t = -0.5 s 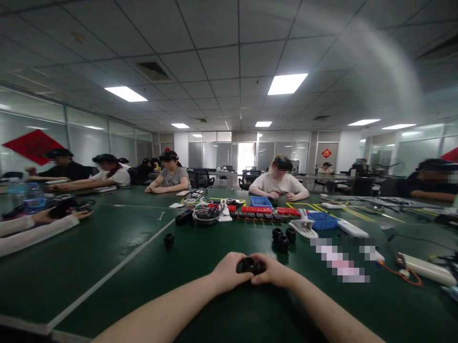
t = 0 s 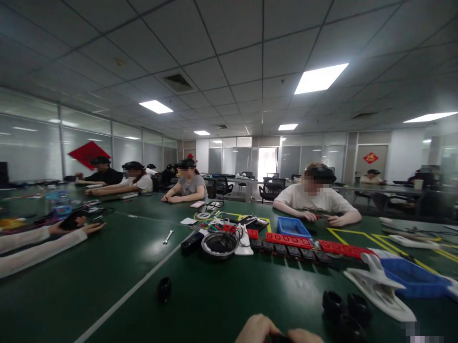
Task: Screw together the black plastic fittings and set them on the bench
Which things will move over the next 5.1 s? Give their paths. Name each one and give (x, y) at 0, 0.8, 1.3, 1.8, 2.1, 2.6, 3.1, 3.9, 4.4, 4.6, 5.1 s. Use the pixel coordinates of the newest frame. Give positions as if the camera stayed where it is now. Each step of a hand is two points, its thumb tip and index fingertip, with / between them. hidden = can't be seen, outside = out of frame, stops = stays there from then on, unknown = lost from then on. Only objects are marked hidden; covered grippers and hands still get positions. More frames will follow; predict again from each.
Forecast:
black plastic threaded fitting: (281, 339) outside outside outside outside outside outside outside outside outside outside
left hand: outside outside/(286, 340) outside/(283, 324) outside/(280, 333) outside/(281, 334) outside/(287, 342) outside/(286, 333) outside outside/(280, 342) outside outside

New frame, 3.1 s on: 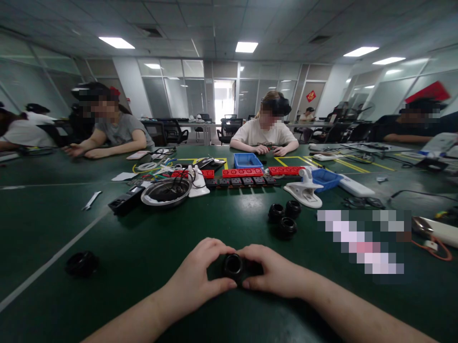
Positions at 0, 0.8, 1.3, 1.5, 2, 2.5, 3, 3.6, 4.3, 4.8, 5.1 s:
black plastic threaded fitting: (233, 267) (239, 271) (237, 265) (238, 269) (238, 269) (242, 278) (241, 269) (244, 278) (241, 281) (241, 278) (240, 274)
left hand: (233, 283)/(237, 254) (236, 287)/(242, 259) (237, 280)/(232, 260) (237, 284)/(237, 261) (238, 285)/(234, 262) (242, 297)/(243, 269) (243, 288)/(238, 264) (245, 296)/(241, 270) (244, 313)/(245, 264) (246, 296)/(240, 267) (241, 292)/(241, 266)
right hand: (245, 290)/(231, 266) (240, 302)/(227, 262) (237, 285)/(245, 269) (235, 295)/(231, 263) (240, 288)/(247, 274) (249, 305)/(239, 280) (236, 291)/(247, 268) (246, 305)/(246, 280) (254, 306)/(239, 280) (244, 303)/(249, 281) (240, 309)/(242, 272)

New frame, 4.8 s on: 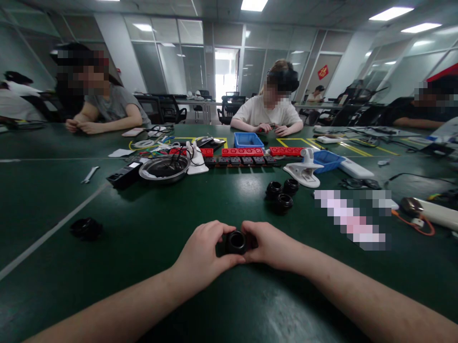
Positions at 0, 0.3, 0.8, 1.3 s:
right hand: (239, 263)/(244, 246) (234, 267)/(238, 239) (240, 263)/(238, 246) (235, 266)/(230, 237)

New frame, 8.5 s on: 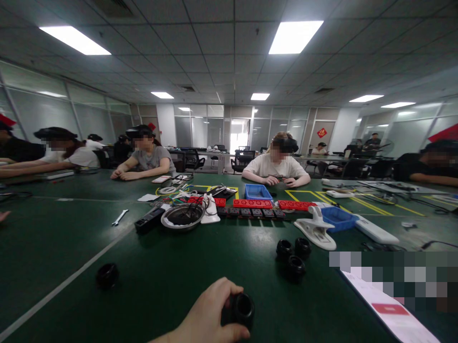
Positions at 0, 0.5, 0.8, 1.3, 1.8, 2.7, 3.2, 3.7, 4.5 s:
black plastic threaded fitting: (242, 310) (241, 310) (241, 309) (244, 307) (244, 304) (247, 312) (248, 315) (251, 323) (252, 322)
left hand: (245, 338)/(242, 299) (245, 338)/(242, 299) (246, 338)/(243, 298) (242, 339)/(244, 292) (243, 316)/(243, 297) (245, 324)/(248, 304) (246, 329)/(248, 305) (249, 340)/(255, 311) (246, 339)/(256, 310)

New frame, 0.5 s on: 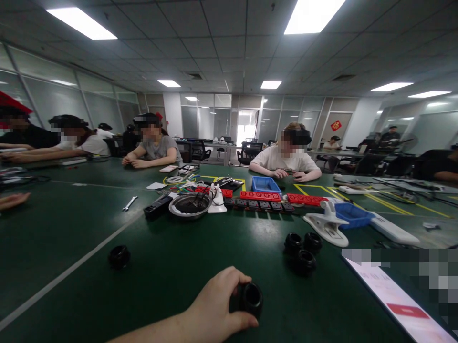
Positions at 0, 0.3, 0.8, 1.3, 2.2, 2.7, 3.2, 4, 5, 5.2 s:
black plastic threaded fitting: (250, 299) (250, 298) (253, 297) (251, 293) (255, 301) (256, 304) (260, 312) stops
left hand: (254, 326)/(251, 288) (254, 326)/(251, 288) (250, 327)/(252, 282) (252, 305)/(251, 286) (253, 312)/(257, 294) (254, 318)/(256, 295) (258, 329)/(264, 301) (255, 327)/(265, 301) (257, 332)/(268, 302) (256, 333)/(260, 302)

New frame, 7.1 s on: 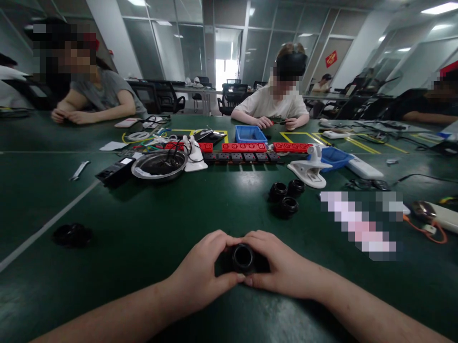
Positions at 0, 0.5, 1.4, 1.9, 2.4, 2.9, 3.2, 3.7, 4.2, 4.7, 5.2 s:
black plastic threaded fitting: (243, 259) (244, 263) (237, 253) (240, 258) (247, 271) (240, 256) (244, 262) (239, 252) (245, 261) (242, 258) (245, 262)
left hand: (239, 275)/(244, 250) (242, 280)/(246, 255) (238, 265)/(239, 241) (241, 274)/(245, 247) (246, 292)/(254, 258) (240, 271)/(241, 245) (239, 280)/(251, 245) (238, 269)/(236, 242) (240, 281)/(248, 247) (240, 273)/(243, 247) (247, 284)/(241, 255)
right hand: (245, 285)/(236, 254) (245, 290)/(242, 264) (232, 277)/(241, 252) (244, 283)/(243, 258) (255, 301)/(238, 266) (228, 289)/(243, 256) (253, 284)/(243, 262) (233, 272)/(249, 256) (254, 279)/(249, 263) (238, 294)/(237, 253) (244, 287)/(249, 264)

